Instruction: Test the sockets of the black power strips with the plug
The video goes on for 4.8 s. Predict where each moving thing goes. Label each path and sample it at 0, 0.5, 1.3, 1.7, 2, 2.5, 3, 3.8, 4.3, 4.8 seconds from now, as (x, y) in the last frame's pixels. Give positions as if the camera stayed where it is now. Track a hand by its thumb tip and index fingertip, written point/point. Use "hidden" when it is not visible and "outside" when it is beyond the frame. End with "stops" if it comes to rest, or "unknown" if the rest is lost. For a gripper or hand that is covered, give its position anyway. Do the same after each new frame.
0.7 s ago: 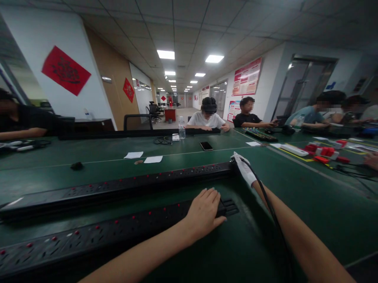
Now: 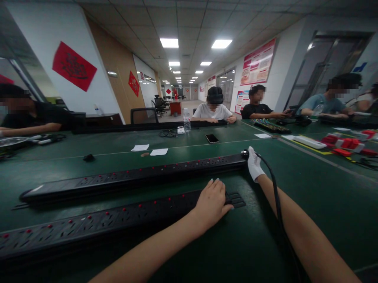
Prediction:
black plug with cable: (245, 155) (242, 159) (233, 170) (228, 175) (227, 176) (232, 172) stops
long black power strip: (145, 175) (145, 175) (141, 184) (142, 184) (144, 184) (146, 184) stops
long black power strip: (115, 221) (115, 223) (105, 214) stops
left hand: (235, 206)/(227, 184) (237, 210)/(228, 184) (209, 175)/(206, 172) (209, 173)/(206, 172) (209, 174)/(206, 171) (210, 175)/(206, 171) (211, 178)/(214, 169) (210, 181)/(215, 166) (211, 182)/(210, 175) (209, 181)/(208, 176)

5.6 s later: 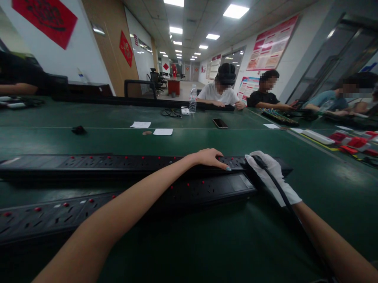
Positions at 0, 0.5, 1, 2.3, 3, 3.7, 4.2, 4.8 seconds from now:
black plug with cable: (256, 160) (256, 160) (257, 160) (252, 161) (249, 163) (240, 159) stops
left hand: (230, 169)/(223, 160) (231, 169)/(224, 160) (231, 168)/(225, 159) (229, 167)/(226, 162) (228, 167)/(227, 161) (227, 167)/(227, 161) (228, 167)/(228, 160) (222, 164)/(229, 160)
right hand: (247, 158)/(250, 157) (249, 158)/(250, 157) (249, 157)/(250, 157) (248, 163)/(249, 159) (256, 154)/(248, 154) (236, 158)/(235, 156) stops

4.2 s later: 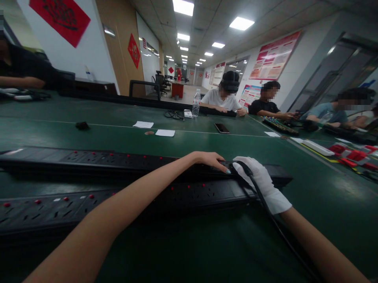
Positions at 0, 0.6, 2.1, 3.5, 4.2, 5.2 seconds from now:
long black power strip: (155, 165) (154, 165) (157, 165) (165, 167) (167, 167) (163, 168)
left hand: (229, 172)/(229, 165) (224, 169)/(230, 165) (222, 169)/(229, 164) (208, 154)/(208, 165) (196, 152)/(203, 160) (198, 153)/(204, 161)
right hand: (237, 166)/(235, 161) (237, 166)/(236, 162) (239, 169)/(235, 160) (241, 170)/(237, 158) (239, 169)/(237, 158) (245, 156)/(243, 162)

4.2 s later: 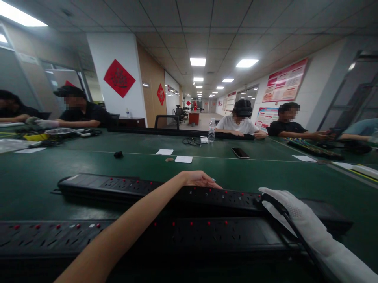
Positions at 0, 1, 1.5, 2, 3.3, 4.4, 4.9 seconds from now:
black plug with cable: (263, 199) (266, 197) (258, 193) (252, 192) (248, 197) stops
left hand: (213, 181)/(222, 190) (215, 181)/(223, 191) (221, 184)/(229, 190) (243, 194)/(249, 197) (239, 192)/(245, 195) stops
right hand: (266, 204)/(260, 189) (270, 187)/(269, 194) (251, 186)/(256, 194) (250, 187)/(251, 192) (247, 203)/(247, 194) (247, 199)/(250, 195) (245, 199)/(250, 196)

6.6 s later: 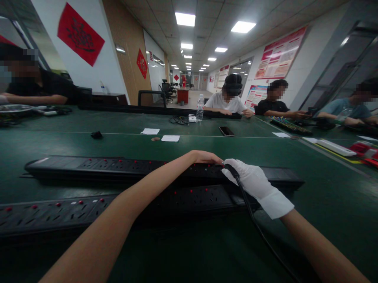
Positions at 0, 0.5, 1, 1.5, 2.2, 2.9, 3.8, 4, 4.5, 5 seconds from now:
black plug with cable: (230, 169) (241, 162) (222, 161) (214, 166) (214, 168) stops
left hand: (223, 166)/(227, 169) (223, 166)/(229, 169) (208, 165)/(214, 166) (208, 165)/(212, 166) (209, 165)/(215, 166) (209, 165)/(214, 166) stops
right hand: (226, 171)/(225, 164) (234, 161)/(234, 158) (215, 161)/(218, 161) (208, 166)/(213, 162) (210, 170)/(214, 166) (210, 171)/(214, 165) (211, 171)/(211, 162) (211, 170)/(211, 162) (210, 170)/(214, 163) (211, 171)/(210, 163)

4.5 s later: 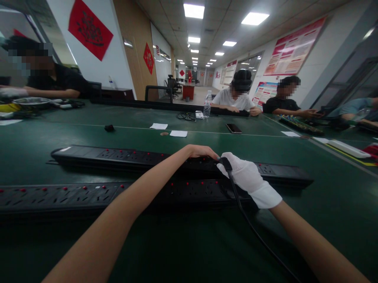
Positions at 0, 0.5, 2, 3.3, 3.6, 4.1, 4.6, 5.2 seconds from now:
black plug with cable: (224, 163) (224, 164) (223, 164) (223, 163) (223, 162) (245, 154) (211, 155) (206, 160)
left hand: (218, 160)/(221, 161) (218, 160)/(220, 162) (218, 160)/(220, 162) (217, 159)/(222, 160) (217, 159)/(222, 159) (218, 160)/(221, 160) (201, 158)/(201, 161) (200, 158)/(202, 160)
right hand: (220, 164)/(223, 158) (221, 165)/(220, 157) (220, 165)/(219, 156) (221, 165)/(221, 157) (218, 161)/(220, 159) (238, 147)/(236, 146) (203, 150)/(209, 154) (200, 160)/(208, 156)

